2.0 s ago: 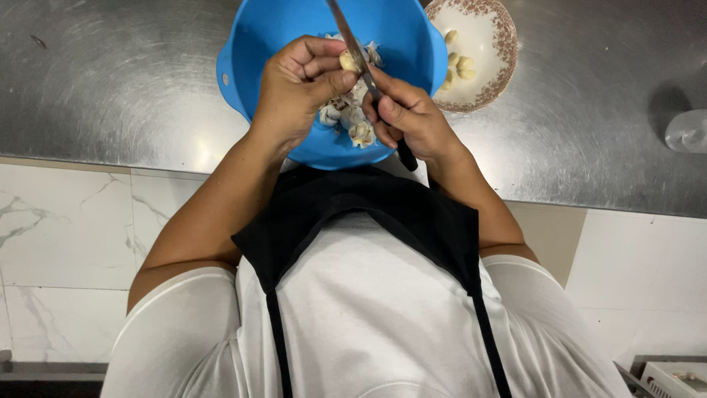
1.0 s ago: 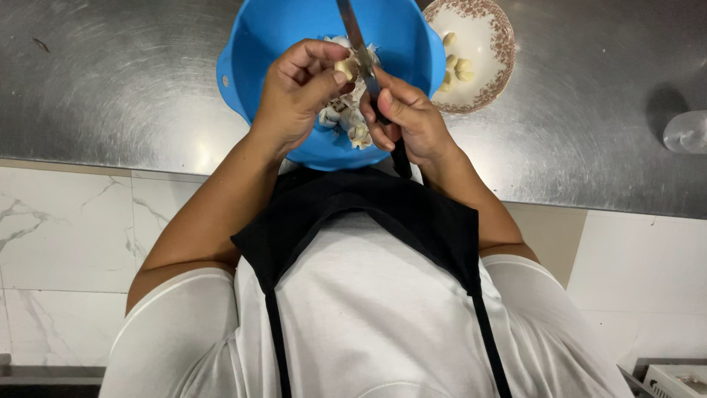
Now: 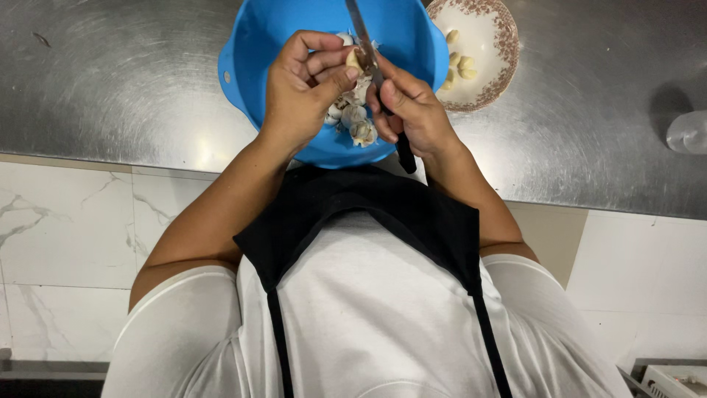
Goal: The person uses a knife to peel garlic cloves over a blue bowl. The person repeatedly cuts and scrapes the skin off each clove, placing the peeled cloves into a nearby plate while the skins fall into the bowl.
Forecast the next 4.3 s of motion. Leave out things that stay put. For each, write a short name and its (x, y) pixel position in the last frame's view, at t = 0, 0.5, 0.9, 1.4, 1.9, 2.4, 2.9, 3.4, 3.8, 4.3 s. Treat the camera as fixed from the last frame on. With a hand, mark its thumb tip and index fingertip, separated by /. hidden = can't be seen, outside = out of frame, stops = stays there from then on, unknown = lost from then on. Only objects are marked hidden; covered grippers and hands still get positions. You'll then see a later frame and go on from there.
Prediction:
black-handled kitchen knife: (378, 80) (379, 82) (379, 80) (397, 78) (378, 77) (370, 85) (372, 83) (388, 83) (358, 62) (403, 88)
left hand: (353, 70)/(341, 44) (351, 70)/(343, 46) (351, 70)/(345, 59) (344, 64)/(348, 39) (343, 63)/(349, 51) (348, 71)/(348, 53) (347, 70)/(348, 59) (349, 74)/(348, 43) (459, 66)/(465, 59) (380, 27)/(368, 44)
right hand: (391, 84)/(368, 50) (395, 85)/(365, 50) (393, 84)/(363, 53) (413, 66)/(377, 54) (388, 84)/(367, 50) (385, 97)/(365, 51) (392, 84)/(355, 69) (404, 60)/(378, 96) (370, 90)/(364, 113) (427, 59)/(378, 80)

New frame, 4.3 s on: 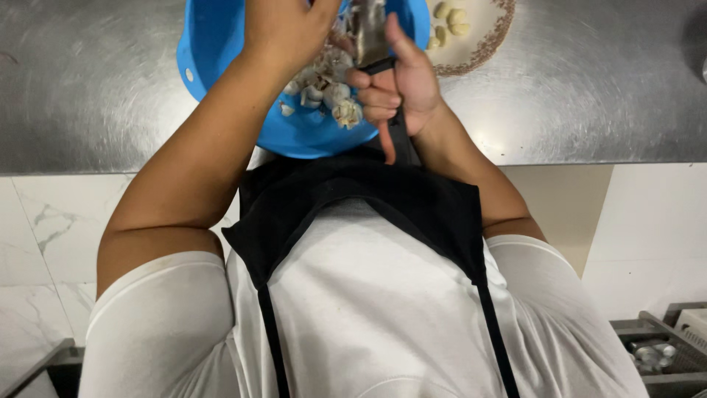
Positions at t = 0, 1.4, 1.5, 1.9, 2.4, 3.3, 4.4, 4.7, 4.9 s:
black-handled kitchen knife: (376, 53) (387, 41) (388, 45) (316, 51) (315, 65) (334, 53) (351, 44) (337, 52) (336, 51)
garlic clove: hidden (319, 50) (309, 41) (311, 38) (315, 34) hidden (311, 36) (316, 39) (318, 38)
partly opened garlic bulb: (347, 113) (358, 61) (356, 60) hidden hidden hidden hidden hidden hidden
left hand: outside/(331, 4) (331, 53)/(325, 30) (312, 43)/(303, 14) (301, 30)/(302, 15) (306, 40)/(304, 23) (314, 41)/(315, 34) (303, 41)/(303, 24) (317, 48)/(309, 38) (318, 48)/(312, 37)
right hand: (399, 15)/(346, 46) (358, 54)/(359, 30) (355, 56)/(360, 41) (334, 86)/(341, 17) (322, 99)/(325, 27) (343, 78)/(334, 30) (366, 38)/(338, 12) (351, 61)/(324, 18) (353, 60)/(326, 25)

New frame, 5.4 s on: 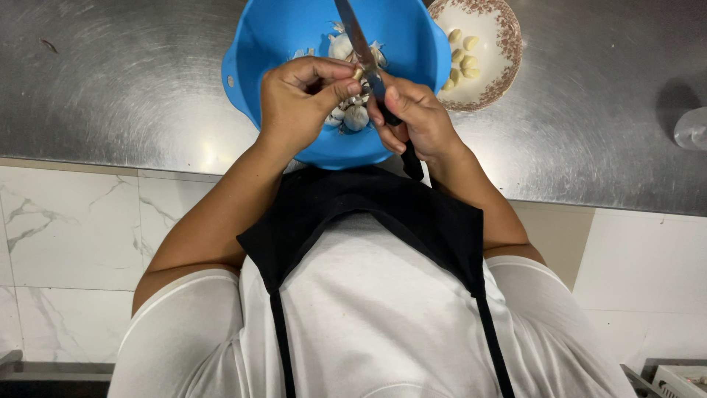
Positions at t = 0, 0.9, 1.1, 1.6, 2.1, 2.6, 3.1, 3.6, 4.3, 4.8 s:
garlic clove: (358, 73) (340, 62) (345, 64) (349, 67) (349, 69) (353, 71) (350, 70) (351, 68) (348, 66) (340, 61)
left hand: (356, 80)/(351, 70) (332, 59)/(334, 48) (339, 65)/(345, 50) (345, 70)/(347, 61) (341, 67)/(345, 60) (342, 68)/(352, 61) (343, 72)/(348, 62) (342, 69)/(345, 64) (337, 62)/(342, 66) (326, 51)/(335, 59)
right hand: (395, 86)/(359, 68) (390, 88)/(375, 40) (382, 97)/(363, 48) (387, 89)/(356, 58) (390, 89)/(358, 61) (383, 92)/(361, 60) (384, 95)/(358, 56) (388, 86)/(356, 61) (388, 87)/(357, 62) (394, 73)/(362, 51)

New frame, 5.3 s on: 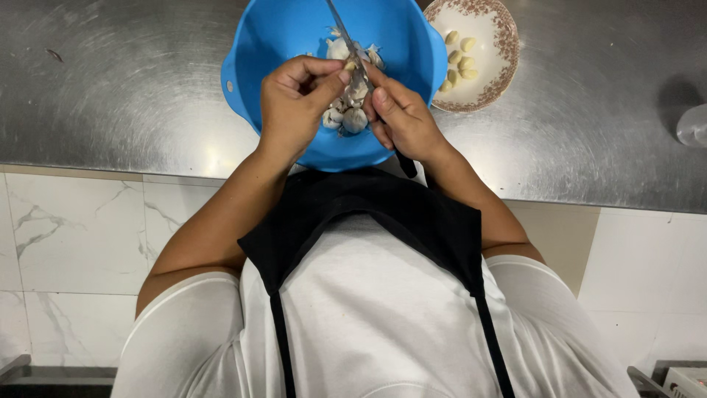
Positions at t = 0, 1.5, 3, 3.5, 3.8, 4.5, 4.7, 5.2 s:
black-handled kitchen knife: (368, 80) (367, 84) (363, 84) (369, 84) (382, 81) (364, 93) (366, 91) (375, 84)
garlic clove: (350, 66) (345, 72) (347, 76) (342, 84) (338, 81) (343, 78) (342, 76) (350, 79)
left hand: (345, 72)/(344, 64) (332, 68)/(345, 58) (336, 75)/(344, 68) (335, 84)/(340, 60) (333, 83)/(338, 58) (340, 81)/(333, 50) (338, 79)/(333, 50) (330, 70)/(334, 48)
right hand: (380, 89)/(359, 60) (384, 91)/(357, 67) (382, 99)/(354, 71) (391, 90)/(356, 69) (400, 77)/(366, 60) (382, 96)/(353, 67) (382, 91)/(348, 92) (397, 74)/(363, 98)

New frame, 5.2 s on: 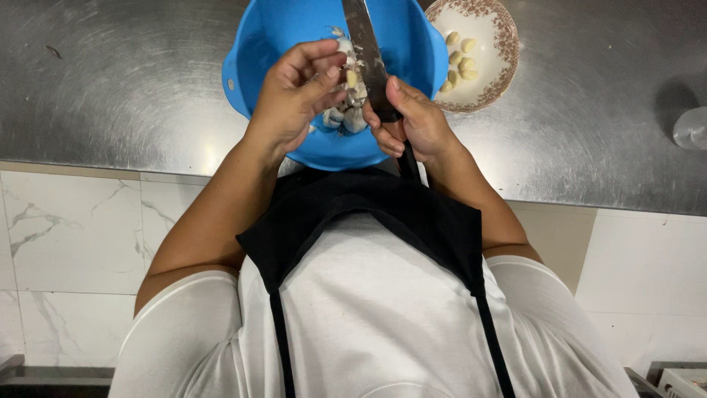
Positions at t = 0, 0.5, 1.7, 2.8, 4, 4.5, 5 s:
black-handled kitchen knife: (377, 84) (384, 84) (371, 86) (381, 85) (403, 98) (429, 94) (436, 90)
garlic clove: (351, 78) (337, 73) (339, 70) (335, 63) hidden hidden hidden
partly opened garlic bulb: hidden hidden hidden hidden hidden (388, 112) (386, 95)
left hand: (332, 70)/(336, 48) (346, 81)/(342, 54) (345, 74)/(335, 58) (337, 69)/(334, 52) (376, 80)/(371, 77) (342, 120)/(333, 115) (388, 119)/(392, 102)
right hand: (398, 74)/(364, 98) (405, 74)/(368, 87) (389, 89)/(362, 58) (397, 74)/(362, 77) (406, 107)/(404, 124) (425, 97)/(398, 73) (431, 91)/(406, 70)

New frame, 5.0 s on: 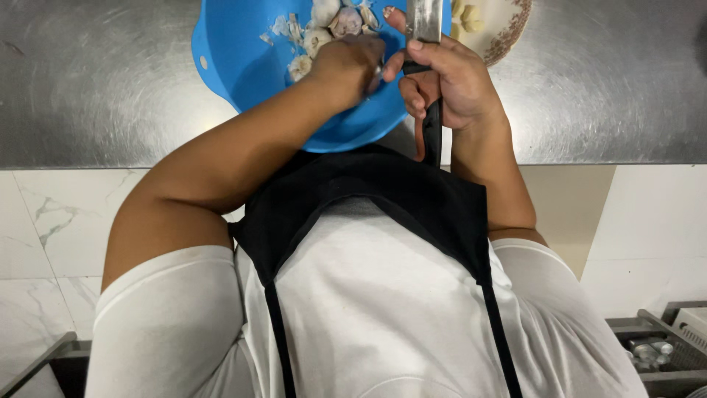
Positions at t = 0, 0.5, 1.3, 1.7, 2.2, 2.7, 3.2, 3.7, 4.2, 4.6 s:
black-handled kitchen knife: (423, 40) (421, 30) (378, 40) (400, 25) (391, 28) (378, 43) (359, 50) (358, 47) (377, 38) (360, 47)
garlic clove: hidden hidden hidden (368, 56) (349, 58) (312, 24) (321, 24) (325, 22) (326, 36) (318, 24)
partly opened garlic bulb: (365, 50) (362, 29) (354, 54) (318, 30) (307, 27) (293, 25) hidden hidden hidden hidden
left hand: (376, 76)/(380, 56) (351, 41)/(363, 25) (354, 54)/(354, 62) (321, 31)/(323, 45) (361, 72)/(361, 44) (308, 30)/(310, 10) (315, 32)/(322, 0) (323, 32)/outside (320, 38)/(332, 7) (311, 29)/(312, 10)
right hand: (416, 42)/(389, 16) (375, 54)/outside (362, 73)/outside (365, 55)/(374, 10) (361, 45)/(361, 18) (402, 11)/(359, 64) (376, 42)/(333, 27) (377, 32)/(345, 54) (394, 21)/(360, 35) (375, 37)/(345, 2)

